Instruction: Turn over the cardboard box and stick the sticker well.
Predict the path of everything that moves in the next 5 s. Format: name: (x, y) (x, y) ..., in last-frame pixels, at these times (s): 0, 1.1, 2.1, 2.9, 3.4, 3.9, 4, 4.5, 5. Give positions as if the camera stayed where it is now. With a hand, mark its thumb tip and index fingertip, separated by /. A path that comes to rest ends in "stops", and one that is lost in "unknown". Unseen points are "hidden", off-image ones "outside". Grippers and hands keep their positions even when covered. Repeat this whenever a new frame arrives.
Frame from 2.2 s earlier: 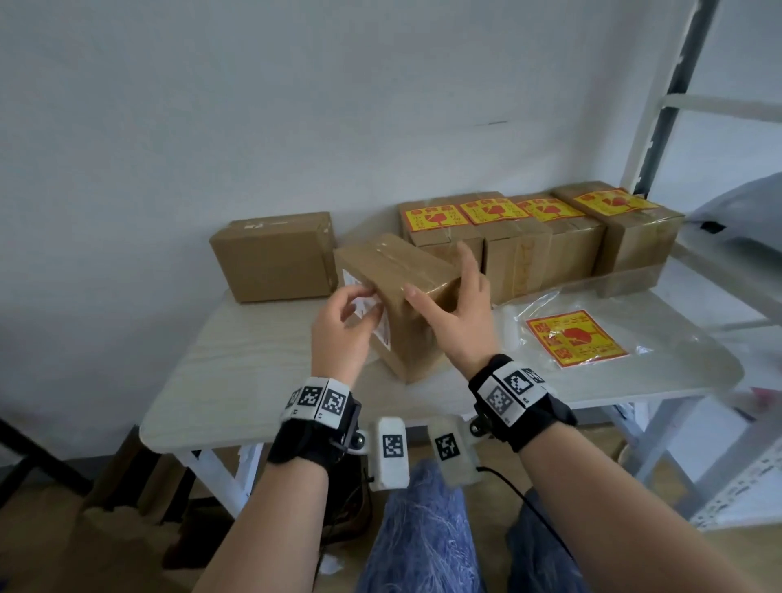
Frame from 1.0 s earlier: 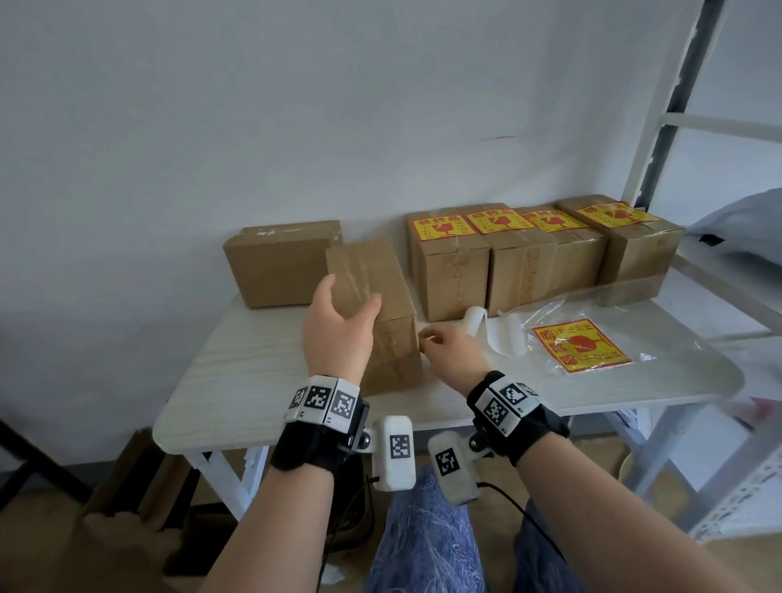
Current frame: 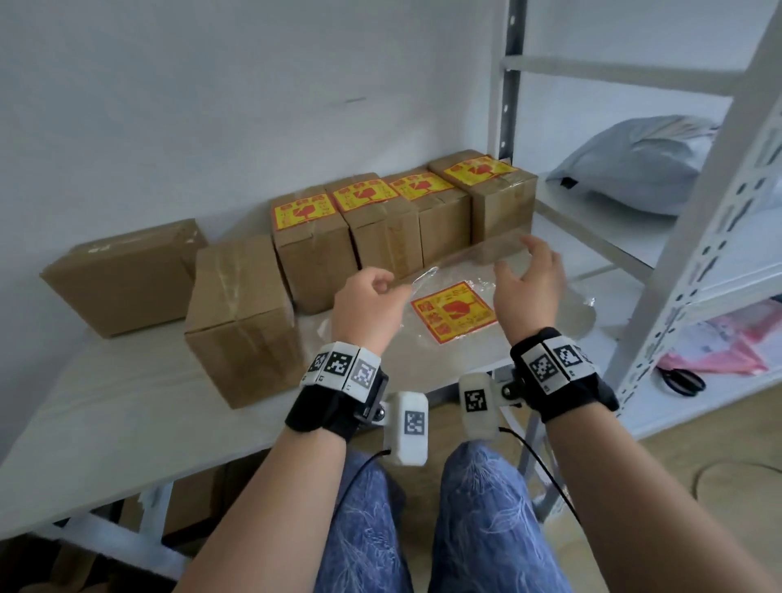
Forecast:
clear plastic bag of fragile stickers: (455, 311) (444, 311) (439, 306) (417, 306) (420, 306) (411, 318) stops
yellow and red fragile sticker: hidden hidden hidden (481, 267) (517, 204) (364, 252) (329, 246) (222, 222) (225, 248)
left hand: (408, 284)/(396, 275) (436, 318)/(423, 303) (425, 305)/(424, 299) (402, 303)/(393, 306) (415, 276)/(369, 287) (324, 247)/(334, 252) (295, 243)/(299, 242) (205, 220)/(211, 219) (226, 228)/(246, 225)
right hand: (504, 264)/(522, 239) (465, 295)/(471, 297) (473, 300)/(476, 309) (502, 270)/(495, 285) (548, 223)/(542, 230) (404, 244)/(396, 250) (365, 233)/(357, 234) (229, 211)/(245, 153) (219, 232)/(222, 231)

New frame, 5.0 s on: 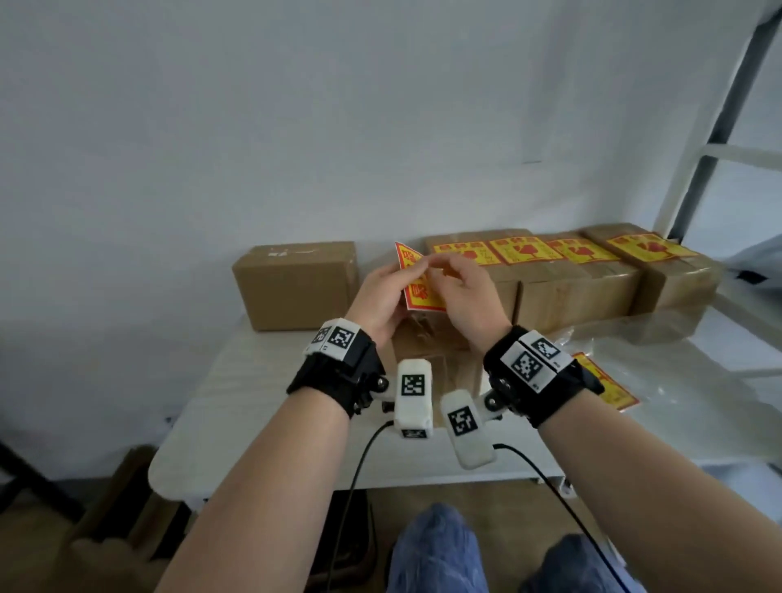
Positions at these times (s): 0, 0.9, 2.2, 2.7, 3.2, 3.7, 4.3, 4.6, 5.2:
yellow and red fragile sticker: (419, 281) (429, 283) (422, 270) (419, 269) (431, 272) (451, 276) (467, 263) (449, 279) (407, 295)
white sticker backing paper: hidden hidden hidden hidden hidden (428, 265) (359, 275) (339, 323) hidden
left hand: (426, 264)/(439, 264) (428, 278)/(434, 288) (421, 277)/(436, 281) (424, 282)/(435, 280) (427, 281)/(435, 284) (407, 269)/(409, 276) (309, 287)/(319, 283) (302, 310)/(307, 308) (381, 296)/(383, 293)
right hand: (426, 267)/(417, 265) (433, 269)/(426, 273) (439, 264)/(426, 272) (434, 267)/(418, 276) (435, 263)/(436, 275) (464, 252)/(458, 273) (523, 245)/(507, 254) (486, 234)/(472, 245) (434, 252)/(430, 262)

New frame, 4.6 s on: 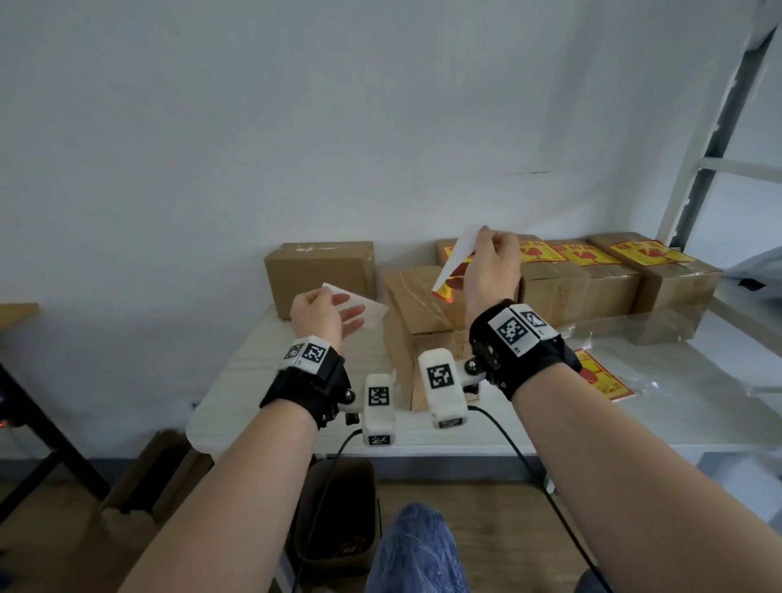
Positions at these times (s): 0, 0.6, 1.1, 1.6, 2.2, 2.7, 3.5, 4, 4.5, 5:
taped cardboard box with shipping label: (423, 328) (423, 328) (423, 328) (423, 328) (423, 328) (423, 328) (423, 328) (423, 328) (431, 336) (425, 280)
yellow and red fragile sticker: (456, 267) (418, 280) (420, 257) (416, 255) (426, 281) (429, 289) (428, 294) (430, 295) (427, 295) (418, 237)
white sticker backing paper: (357, 306) hidden hidden hidden hidden hidden hidden (423, 371) stops
left hand: (325, 292)/(330, 291) (395, 279)/(397, 278) (419, 271)/(401, 256) (387, 260)/(399, 257) (403, 283)/(381, 273) (401, 288)/(396, 274) (407, 290)/(401, 272) (421, 291)/(411, 278) (419, 292)/(405, 283) (400, 236)/(400, 253)
right hand: (489, 227)/(477, 237) (443, 242)/(439, 252) (424, 224)/(414, 250) (445, 267)/(450, 262) (463, 278)/(456, 265) (466, 281)/(452, 283) (465, 288)/(455, 294) (458, 292)/(452, 297) (472, 292)/(467, 320) (453, 243)/(452, 277)

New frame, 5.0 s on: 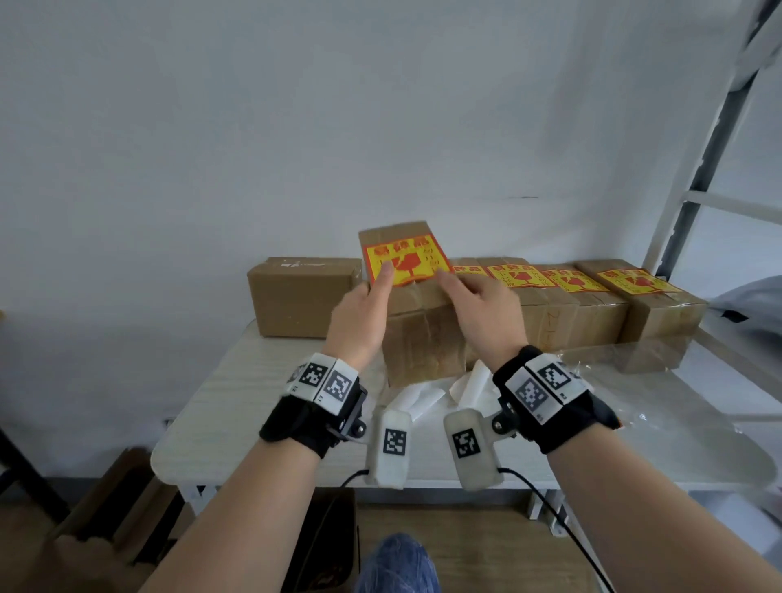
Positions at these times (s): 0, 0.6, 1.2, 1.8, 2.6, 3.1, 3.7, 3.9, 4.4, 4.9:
taped cardboard box with shipping label: (413, 306) (399, 274) (400, 296) (404, 305) (398, 309) stops
cardboard box with torn label residue: (302, 297) (302, 297) (302, 297) (302, 297) (306, 292) (300, 247) (441, 231) (483, 256) (529, 308) (509, 306)
yellow and red fragile sticker: (407, 260) (400, 257) (402, 274) stops
left hand: (389, 259)/(388, 275) (417, 310)/(394, 272) (414, 312)/(390, 288) (392, 317)/(378, 293) (293, 277)/(242, 270) (286, 222)/(233, 229) (409, 204)/(352, 193) (465, 226)/(392, 211) (583, 311)/(478, 245) (536, 308)/(445, 260)
right hand: (443, 268)/(441, 303) (424, 289)/(431, 273) (425, 302)/(426, 283) (421, 296)/(425, 281) (315, 284)/(345, 266) (340, 252)/(368, 227) (539, 213)/(547, 207) (603, 227)/(588, 278) (572, 306)/(552, 334) (559, 324)/(555, 323)

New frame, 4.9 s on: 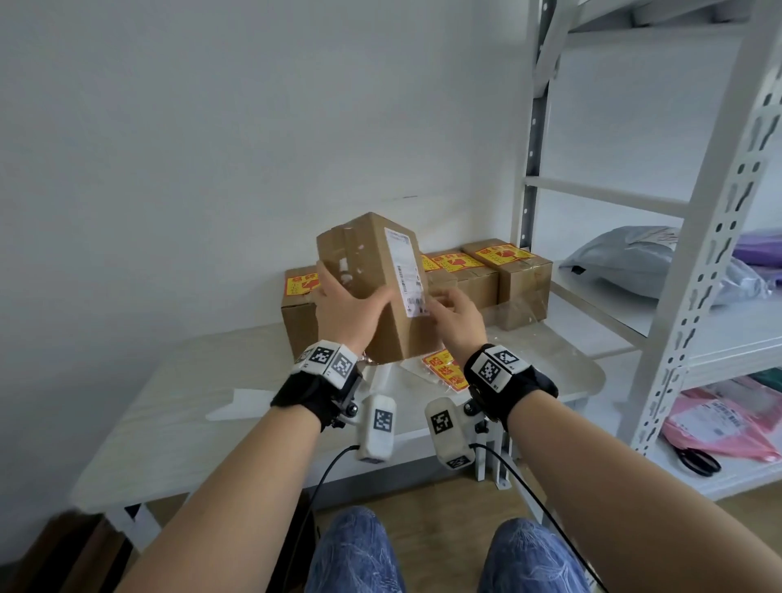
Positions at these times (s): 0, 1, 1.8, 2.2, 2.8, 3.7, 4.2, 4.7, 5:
cardboard box with torn label residue: (379, 287) (380, 310) (407, 252) (389, 300) (391, 358) (386, 345) stops
clear plastic bag of fragile stickers: (446, 368) (446, 368) (446, 368) (446, 368) (446, 368) (446, 368) (478, 362) stops
left hand: (395, 285)/(326, 259) (393, 318)/(350, 257) (396, 287)/(331, 240) (368, 279)/(340, 269) (381, 322)/(353, 311) (502, 296)/(488, 276) (467, 360)/(446, 352) (459, 360)/(444, 350) (459, 364)/(443, 346)
right hand: (425, 296)/(425, 296) (415, 297)/(433, 212) (431, 267)/(419, 280) (432, 302)/(415, 314) (420, 331)/(401, 336) (555, 313)/(559, 295) (524, 351)/(513, 346) (494, 361)/(498, 366) (479, 359)/(500, 370)

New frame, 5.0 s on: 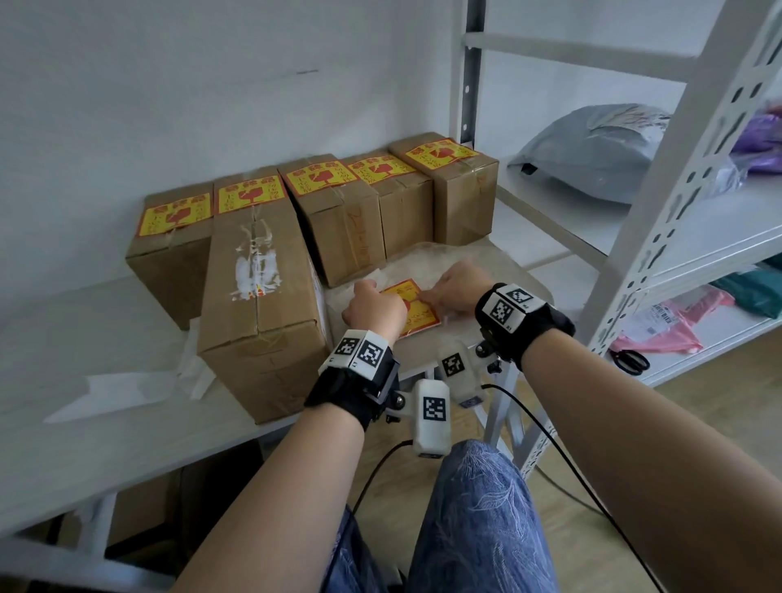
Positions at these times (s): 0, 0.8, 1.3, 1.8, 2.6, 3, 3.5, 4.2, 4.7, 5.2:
clear plastic bag of fragile stickers: (412, 307) (414, 291) (407, 292) (414, 306) (260, 415) stops
yellow and red fragile sticker: hidden (422, 278) (479, 232) (504, 149) (321, 168) (245, 228) (258, 253) stops
left hand: (388, 303)/(369, 280) (410, 304)/(409, 302) (408, 292)/(381, 297) (437, 252)/(396, 270) (315, 197)/(331, 217) (234, 236)/(260, 236) (246, 261)/(268, 257) (247, 266)/(265, 263) stops
right hand: (412, 294)/(436, 304) (443, 272)/(444, 282) (515, 213)/(502, 228) (552, 151)/(533, 178) (331, 186)/(315, 175) (263, 226)/(237, 226) (274, 246)/(256, 244) (271, 254)/(259, 254) stops

